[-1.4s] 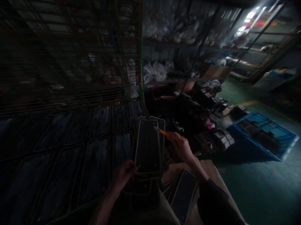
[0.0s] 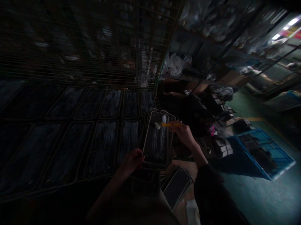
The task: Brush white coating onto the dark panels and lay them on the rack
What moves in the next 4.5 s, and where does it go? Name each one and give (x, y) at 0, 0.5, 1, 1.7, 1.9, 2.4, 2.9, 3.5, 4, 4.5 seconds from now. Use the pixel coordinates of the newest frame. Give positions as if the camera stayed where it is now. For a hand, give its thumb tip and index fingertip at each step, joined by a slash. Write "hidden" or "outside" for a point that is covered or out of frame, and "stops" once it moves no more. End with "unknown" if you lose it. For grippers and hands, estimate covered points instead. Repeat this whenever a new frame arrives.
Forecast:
orange-handled brush: (167, 125) (159, 127) (164, 147) (168, 129) (172, 118) (168, 152) (168, 163) (176, 146) (184, 133) (175, 122)
left hand: (145, 156)/(143, 156) (145, 156)/(142, 156) (144, 156)/(143, 156) (145, 155)/(142, 156) (145, 155)/(143, 155) (145, 156)/(142, 156) (145, 157)/(143, 156) (147, 155)/(144, 157) (150, 154)/(149, 149) (150, 158)/(149, 151)
right hand: (172, 126)/(169, 123) (164, 129)/(159, 127) (173, 145)/(168, 143) (174, 130)/(169, 127) (177, 122)/(174, 118) (175, 158)/(168, 153) (179, 165)/(172, 161) (184, 148)/(178, 143) (187, 145)/(183, 139) (175, 129)/(172, 123)

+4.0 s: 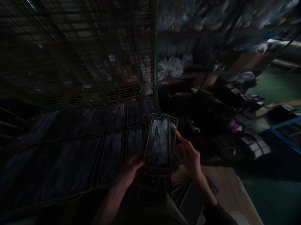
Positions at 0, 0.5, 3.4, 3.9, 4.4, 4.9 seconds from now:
orange-handled brush: (179, 135) (169, 125) hidden (162, 134) (167, 131) (167, 172)
dark rectangular panel: (159, 142) (158, 145) (61, 124) stops
right hand: (183, 147)/(180, 141) (170, 132)/(166, 126) unknown

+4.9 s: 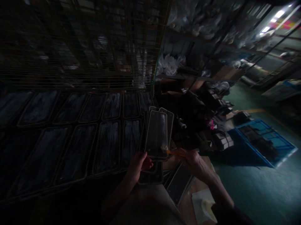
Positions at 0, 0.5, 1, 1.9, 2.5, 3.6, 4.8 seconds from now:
orange-handled brush: (172, 153) (168, 124) (159, 117) (165, 126) (167, 122) (163, 147) (174, 140)
right hand: (178, 156)/(171, 153) (173, 123)/(170, 124) (162, 119)/(159, 117) (172, 123)/(169, 124) (172, 121)/(169, 121) (171, 140)/(166, 142) (183, 139)/(178, 138)

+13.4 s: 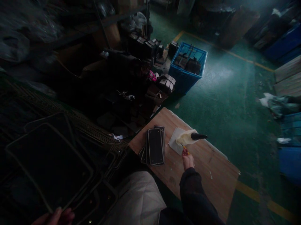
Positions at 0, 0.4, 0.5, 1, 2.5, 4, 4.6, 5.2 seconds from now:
orange-handled brush: hidden (173, 139) (160, 128) outside outside outside outside (27, 211)
dark rectangular panel: hidden (47, 170) (42, 172) (25, 183) (18, 186) (18, 186) (17, 187) (20, 185)

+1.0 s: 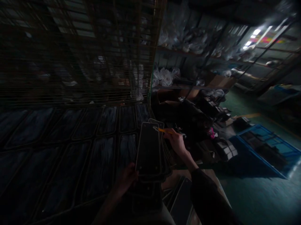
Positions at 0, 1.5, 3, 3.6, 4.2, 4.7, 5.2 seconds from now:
orange-handled brush: (162, 131) (152, 125) (158, 131) (156, 152) (161, 165) (160, 130) (161, 148)
right hand: (166, 133)/(164, 131) (155, 126)/(154, 124) (163, 130)/(162, 130) (162, 150)/(159, 151) (167, 159)/(164, 160) (161, 131)/(158, 129) (165, 152)/(161, 150)

